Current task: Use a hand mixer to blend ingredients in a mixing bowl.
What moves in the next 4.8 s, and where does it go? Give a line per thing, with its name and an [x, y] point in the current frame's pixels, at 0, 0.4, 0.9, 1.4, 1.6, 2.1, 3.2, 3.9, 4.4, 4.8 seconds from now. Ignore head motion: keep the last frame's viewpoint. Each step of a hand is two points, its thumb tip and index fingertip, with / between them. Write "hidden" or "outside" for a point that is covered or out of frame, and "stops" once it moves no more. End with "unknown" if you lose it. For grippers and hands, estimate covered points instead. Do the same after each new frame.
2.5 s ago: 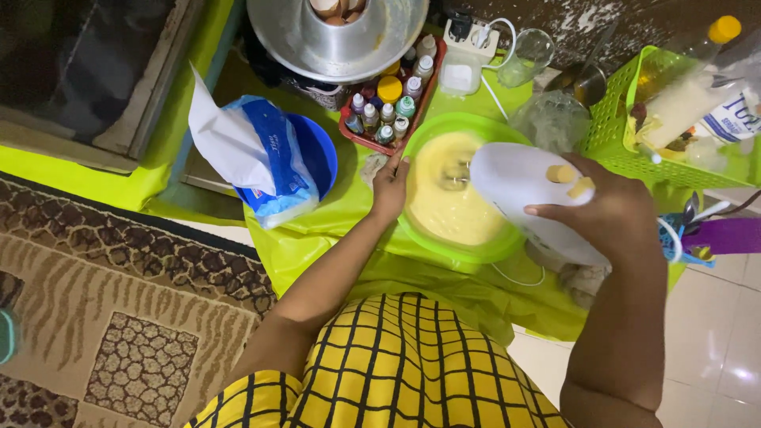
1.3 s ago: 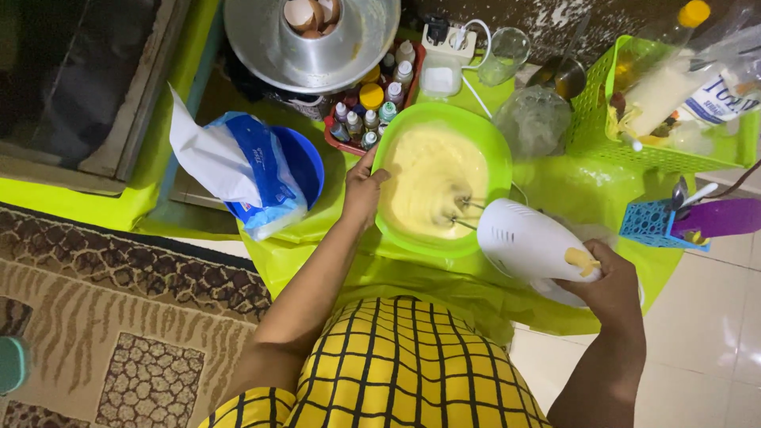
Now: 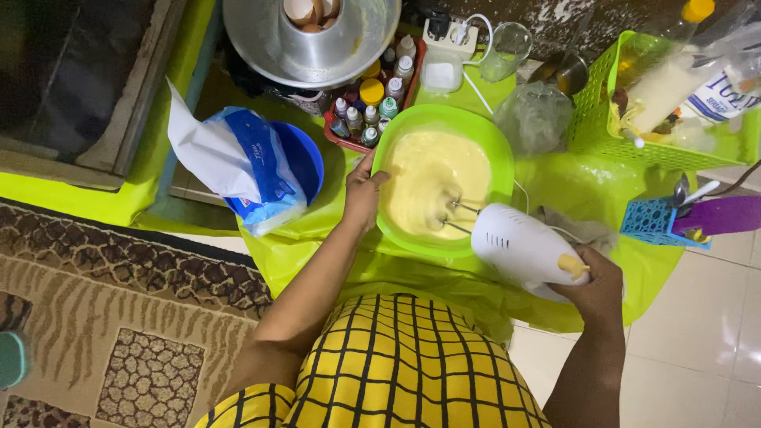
white electric hand mixer: [528, 250] [545, 241] [532, 254] [549, 242] [555, 245] [529, 247] [550, 237] [495, 220] [541, 220] [499, 208]
green plastic mixing bowl: [442, 182] [445, 184] [446, 184] [447, 186] [450, 187] [455, 188] stops
right hand: [547, 287]/[563, 256] [560, 281]/[580, 254] [555, 293]/[569, 264] [567, 282]/[585, 253] [581, 288]/[598, 256] [559, 286]/[572, 240] [584, 271]/[595, 223] [520, 249]/[532, 201] [578, 253]/[578, 212] [520, 242]/[532, 193]

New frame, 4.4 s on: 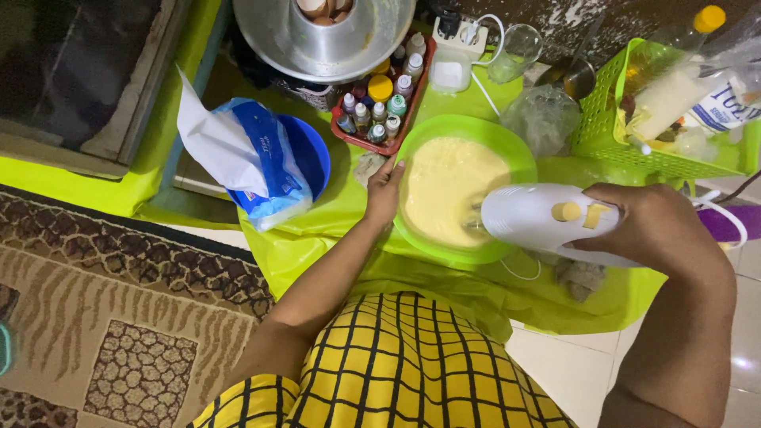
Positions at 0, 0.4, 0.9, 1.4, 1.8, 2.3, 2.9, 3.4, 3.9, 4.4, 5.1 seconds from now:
white electric hand mixer: [552, 220] [511, 207] [487, 179] [511, 159] [544, 167] [559, 197] [521, 220] [489, 207] [484, 204] [524, 216] [566, 214]
right hand: [588, 253]/[589, 212] [533, 240]/[545, 192] [494, 205]/[503, 142] [515, 176]/[530, 118] [545, 180]/[566, 119] [563, 214]/[583, 157] [540, 246]/[540, 187] [503, 238]/[506, 172] [493, 235]/[502, 170] [545, 244]/[544, 183] [574, 241]/[590, 182]

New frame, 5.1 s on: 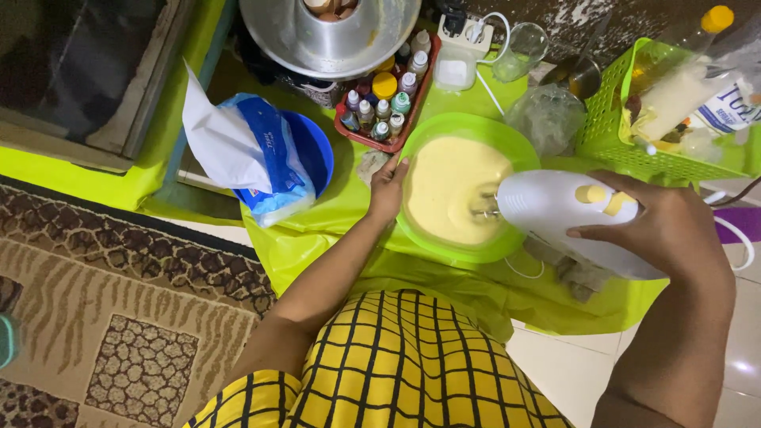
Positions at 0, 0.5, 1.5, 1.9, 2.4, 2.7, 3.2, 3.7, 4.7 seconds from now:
white electric hand mixer: [571, 214] [559, 182] [495, 178] [490, 184] [500, 170] [488, 191] [529, 217] [556, 222] [495, 178]
right hand: [578, 241]/[596, 183] [564, 201]/[597, 146] [509, 205]/[511, 141] [500, 210]/[508, 147] [507, 191]/[519, 128] [502, 219]/[505, 153] [553, 255]/[547, 187] [580, 256]/[580, 194] [512, 206]/[511, 140]

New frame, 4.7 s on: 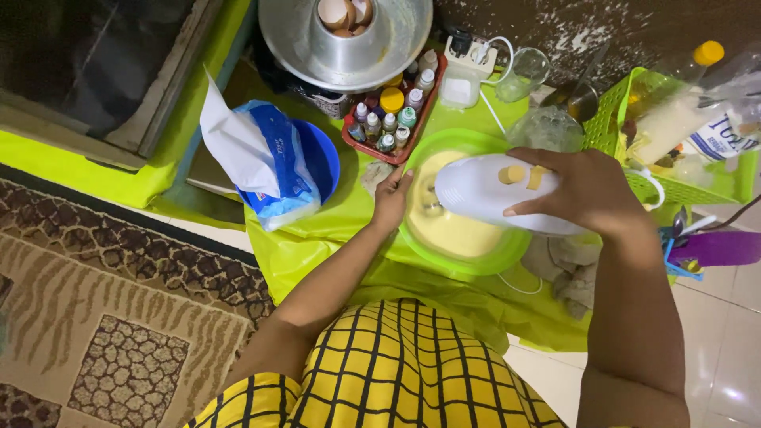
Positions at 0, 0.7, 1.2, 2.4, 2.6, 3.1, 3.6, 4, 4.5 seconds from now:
white electric hand mixer: [502, 190] [547, 179] [574, 212] [505, 217] [507, 205] [541, 194] [562, 231] [541, 245] [505, 230]
right hand: [518, 218]/[518, 155] [557, 197]/[570, 136] [585, 234]/[603, 175] [521, 249]/[525, 187] [519, 233]/[530, 174] [544, 219]/[557, 163] [573, 258]/[586, 196] [553, 280]/[563, 214] [518, 264]/[524, 199]

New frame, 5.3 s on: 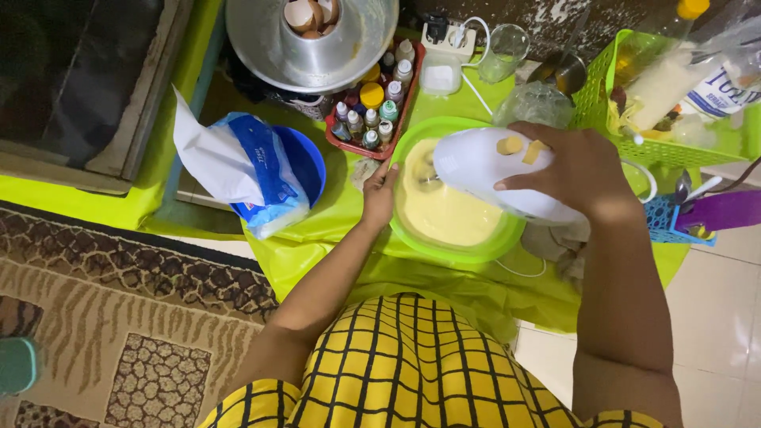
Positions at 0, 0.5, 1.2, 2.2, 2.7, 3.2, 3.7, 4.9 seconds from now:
white electric hand mixer: [499, 169] [558, 183] [531, 224] [508, 196] [540, 242] [527, 267] [532, 256] [529, 217]
green plastic mixing bowl: [458, 190] [459, 190] [458, 187] [458, 188] [461, 188] [459, 188] [449, 179] [445, 178]
left hand: [394, 170]/[396, 158] [395, 169]/[396, 157] [394, 168]/[396, 156] [395, 168]/[395, 157] [397, 176]/[398, 162] [400, 167]/[393, 151] [390, 169]/[379, 151] [388, 169]/[377, 152]
right hand: [506, 191]/[519, 128] [559, 200]/[585, 141] [550, 256]/[551, 191] [512, 221]/[535, 162] [549, 273]/[583, 252] [535, 304]/[552, 287] [547, 288]/[563, 274] [545, 248]/[560, 232]

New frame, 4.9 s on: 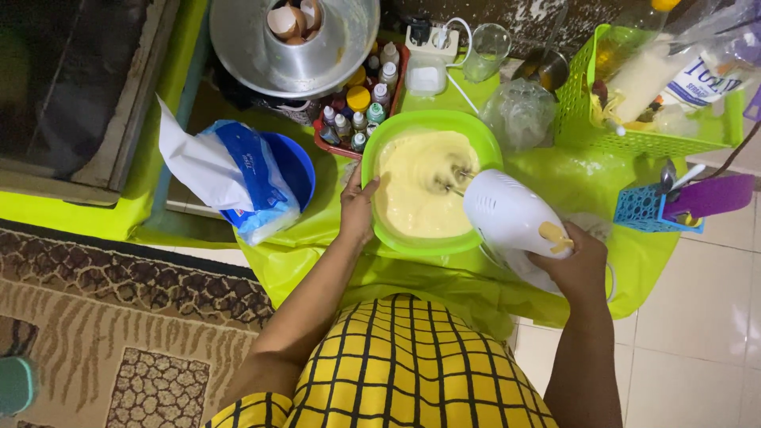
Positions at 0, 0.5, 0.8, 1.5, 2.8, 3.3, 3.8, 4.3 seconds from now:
white electric hand mixer: [516, 219] [513, 232] [499, 242] [532, 245] [520, 244] [526, 234] [509, 248] [518, 245]
right hand: [532, 250]/[547, 233] [532, 264]/[546, 248] [518, 277]/[530, 258] [553, 288]/[566, 257] [541, 281]/[554, 256] [544, 268]/[557, 248] [530, 284]/[539, 258] [536, 280]/[549, 254]

